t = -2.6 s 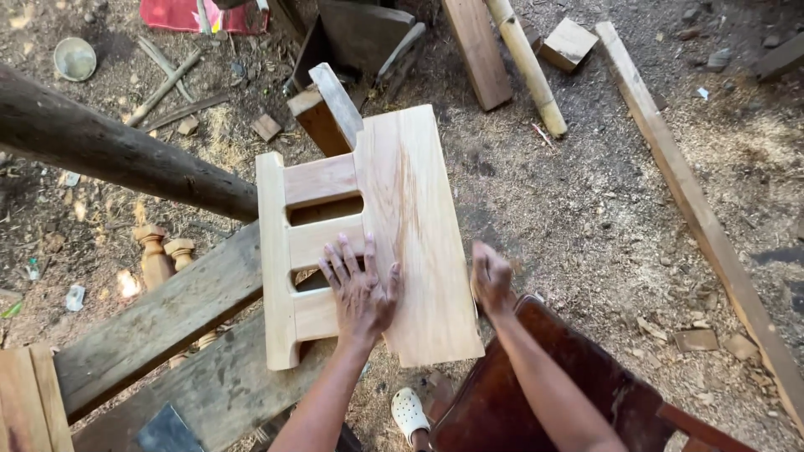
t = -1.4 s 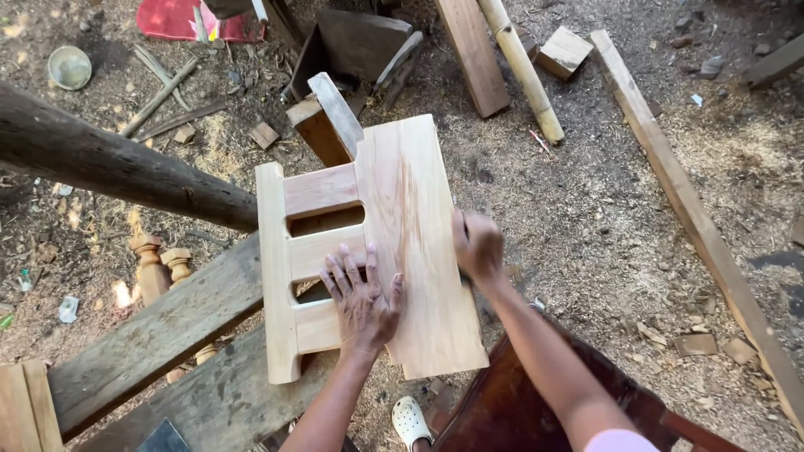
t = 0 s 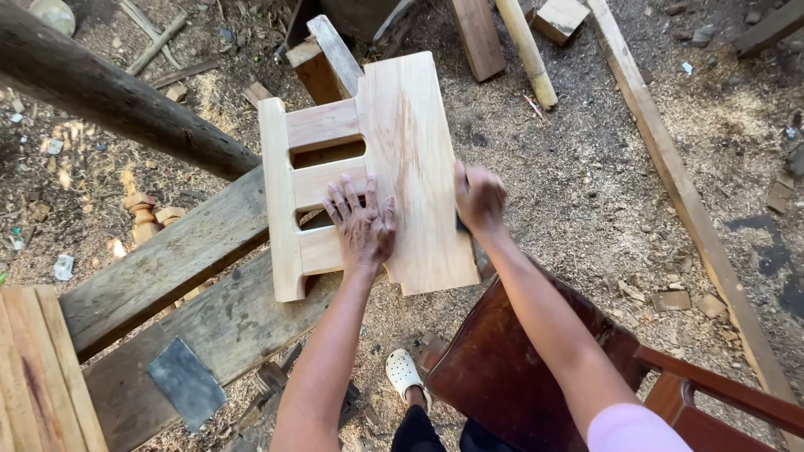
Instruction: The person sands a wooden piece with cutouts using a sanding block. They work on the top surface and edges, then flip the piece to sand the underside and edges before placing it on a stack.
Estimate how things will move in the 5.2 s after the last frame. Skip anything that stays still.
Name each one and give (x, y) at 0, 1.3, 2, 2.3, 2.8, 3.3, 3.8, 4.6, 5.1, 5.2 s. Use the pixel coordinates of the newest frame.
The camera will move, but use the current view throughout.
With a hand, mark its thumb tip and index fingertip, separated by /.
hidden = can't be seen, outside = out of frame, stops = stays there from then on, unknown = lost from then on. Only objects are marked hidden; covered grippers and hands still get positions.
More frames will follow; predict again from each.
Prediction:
pale wooden panel with cutouts: (371, 178) (369, 165) (369, 165) (369, 165) (371, 157) (363, 199) (306, 202) (259, 144) (217, 177) (219, 182)
dark folded sandpaper pad: (462, 223) (553, 412) (552, 381) (560, 375) (535, 395) (463, 341) (360, 386) (318, 306) (300, 315) (305, 315)
left hand: (389, 199)/(367, 172) (496, 294)/(491, 272) (492, 304)/(501, 272) (319, 247)/(291, 221) (390, 194)/(372, 184) (363, 235)/(361, 235) (282, 221)/(280, 242) (225, 205)/(251, 207) (197, 240)/(257, 233) (191, 233)/(256, 226)
right hand: (459, 165)/(462, 189) (560, 362)/(556, 385) (551, 335)/(551, 353) (556, 324)/(554, 340) (539, 347)/(536, 366) (446, 296)/(438, 286) (322, 328)/(308, 313) (266, 242)/(265, 261) (223, 244)/(219, 260) (223, 243)/(218, 255)

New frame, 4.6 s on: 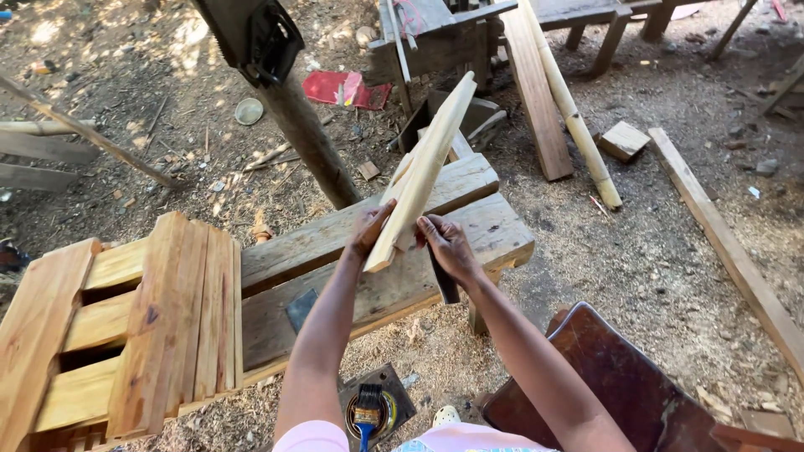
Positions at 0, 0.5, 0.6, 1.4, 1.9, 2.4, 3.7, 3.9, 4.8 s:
pale wooden panel with cutouts: (421, 173) (401, 181) (403, 183) (387, 168) (401, 178) (383, 178) (374, 203) (372, 201) (362, 213)
dark folded sandpaper pad: (445, 279) (447, 264) (451, 264) (377, 209) (369, 203) (349, 197) (333, 218) (335, 209) (328, 193)
left hand: (395, 203)/(402, 214) (387, 210)/(413, 221) (388, 203)/(418, 213) (382, 221)/(381, 199) (346, 199)/(352, 214) (348, 183)/(350, 158) (361, 192)/(343, 154) (358, 206)/(335, 153) (358, 195)/(329, 165)
right hand: (424, 223)/(416, 239) (416, 204)/(407, 217) (417, 202)/(407, 213) (387, 158)/(386, 163) (372, 289)/(402, 206) (366, 282)/(384, 210) (350, 289)/(370, 227) (349, 285)/(372, 225) (318, 116)/(336, 125)

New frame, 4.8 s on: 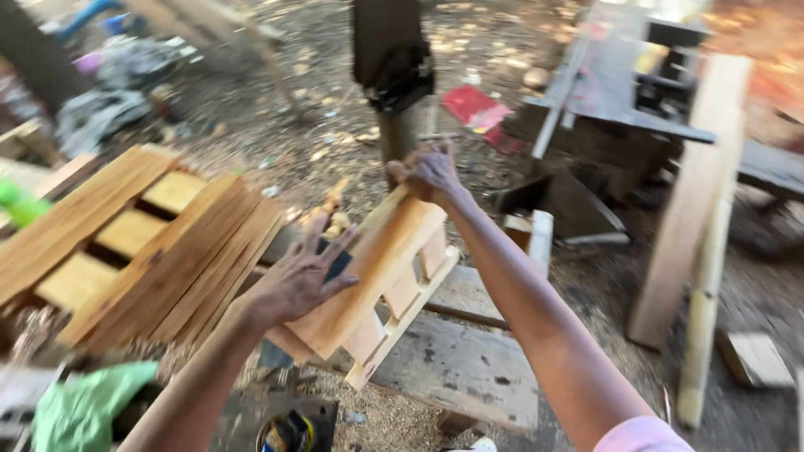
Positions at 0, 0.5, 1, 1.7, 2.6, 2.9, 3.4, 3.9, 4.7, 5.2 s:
pale wooden panel with cutouts: (377, 276) (380, 257) (387, 241) (433, 272) (428, 279) (423, 266) (412, 274) (423, 273) (413, 266) (411, 267)
dark folded sandpaper pad: (333, 259) (325, 266) (320, 260) (346, 299) (446, 226) (414, 225) (395, 254) (396, 261) (281, 295) (270, 295)
left hand: (357, 279)/(357, 229) (326, 233)/(331, 234) (325, 228)/(318, 243) (351, 271)/(333, 266) (441, 195)/(443, 214) (405, 197)/(421, 197) (381, 208)/(378, 226) (390, 217)/(383, 239) (276, 250)/(280, 263) (256, 253)/(262, 284)
right hand: (392, 165)/(410, 177) (395, 146)/(408, 163) (466, 126)/(444, 130) (526, 192)/(514, 200) (501, 229)/(485, 212) (500, 226)/(481, 203) (485, 225)/(470, 205) stops

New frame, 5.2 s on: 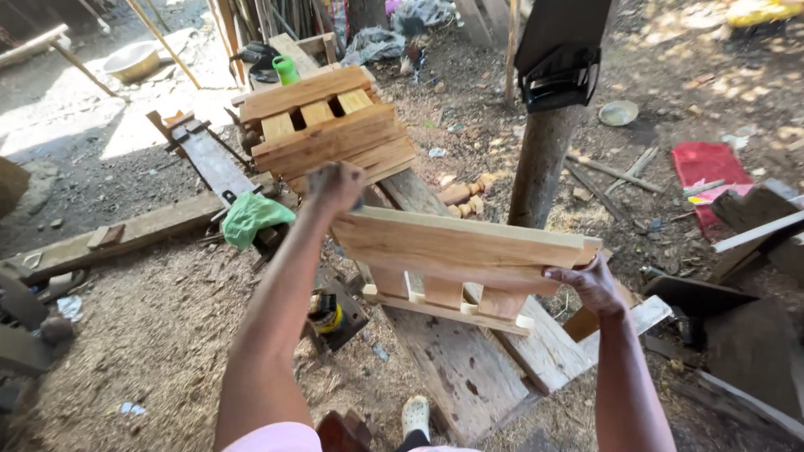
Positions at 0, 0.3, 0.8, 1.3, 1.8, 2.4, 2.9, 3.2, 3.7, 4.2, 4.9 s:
dark folded sandpaper pad: (354, 202) (427, 216) (451, 230) (433, 239) (491, 244) (488, 240) (584, 268) (366, 214) (347, 201) (340, 200) (464, 224)
left hand: (365, 171)/(354, 191) (434, 185)/(422, 202) (450, 211)/(444, 216) (456, 207)/(436, 213) (514, 210)/(494, 224) (513, 208)/(488, 209) (591, 224)/(581, 234) (394, 172)/(379, 197) (353, 171)/(342, 188) (358, 174)/(344, 192) (473, 200)/(460, 209)
right hand: (549, 276)/(554, 254) (545, 278)/(549, 252) (546, 271)/(547, 250) (548, 276)/(549, 251) (557, 268)/(560, 236) (555, 275)/(557, 244) (554, 276)/(551, 249) (554, 275)/(554, 245) (550, 269)/(552, 244) stops

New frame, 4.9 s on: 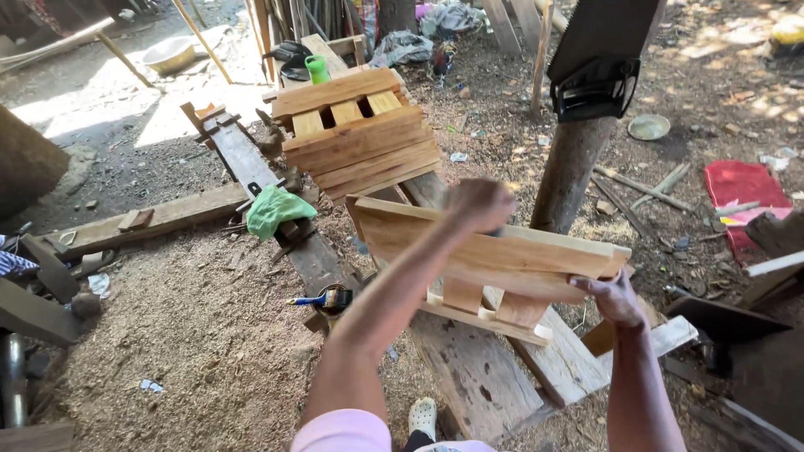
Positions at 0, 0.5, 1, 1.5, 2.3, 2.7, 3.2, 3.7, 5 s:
dark folded sandpaper pad: (492, 230) (474, 220) (473, 226) (416, 207) (519, 228) (385, 193) (571, 244) (375, 125) (413, 199)
left hand: (504, 206)/(490, 215) (488, 194)/(475, 204) (495, 197)/(474, 209) (425, 182)/(415, 195) (526, 205)/(517, 216) (392, 161)/(386, 185) (591, 217)/(573, 228) (371, 68)/(364, 102) (423, 173)/(406, 189)
right hand: (576, 284)/(577, 264) (575, 285)/(575, 265) (571, 282)/(575, 257) (574, 281)/(576, 258) (562, 282)/(571, 252) (576, 280)/(579, 257) (576, 283)/(578, 254) (581, 280)/(583, 258) (587, 272)/(589, 253)

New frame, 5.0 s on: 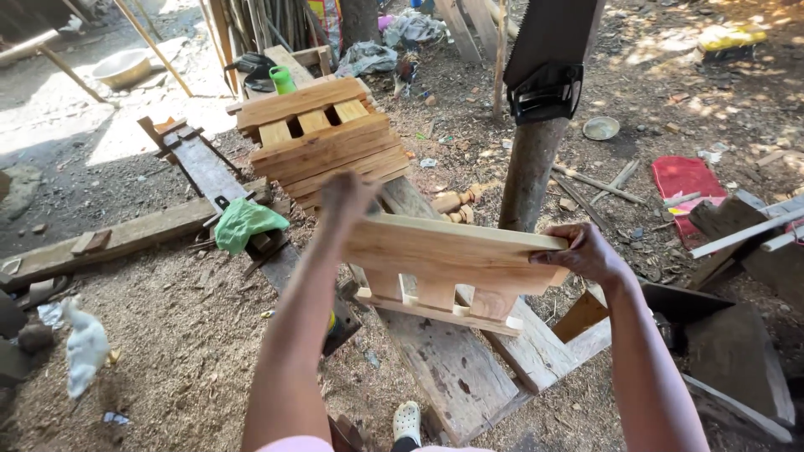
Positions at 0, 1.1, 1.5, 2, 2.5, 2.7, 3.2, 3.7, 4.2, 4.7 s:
pale wooden panel with cutouts: (450, 261) (440, 257) (436, 260) (436, 255) (425, 266) (427, 270) (422, 267) (428, 258) stops
dark folded sandpaper pad: (369, 206) (345, 209) (436, 232) (438, 237) (492, 254) (349, 219) (332, 219) (339, 204) (344, 204) (333, 203)
left hand: (376, 180)/(362, 197) (352, 181)/(350, 182) (448, 197)/(437, 211) (450, 198)/(437, 210) (496, 219)/(479, 237) (355, 196)/(342, 209) (337, 202)/(324, 209) (350, 172)/(338, 194) (364, 178)/(351, 184) (358, 175)/(331, 192)
right hand: (534, 259)/(535, 242) (535, 255)/(529, 238) (534, 263)/(530, 242) (538, 266)/(534, 245) (516, 279)/(539, 271) (500, 290)/(530, 275) (495, 287)/(533, 277) (499, 270)/(532, 258) (500, 269)/(528, 254) (500, 266)/(528, 251)

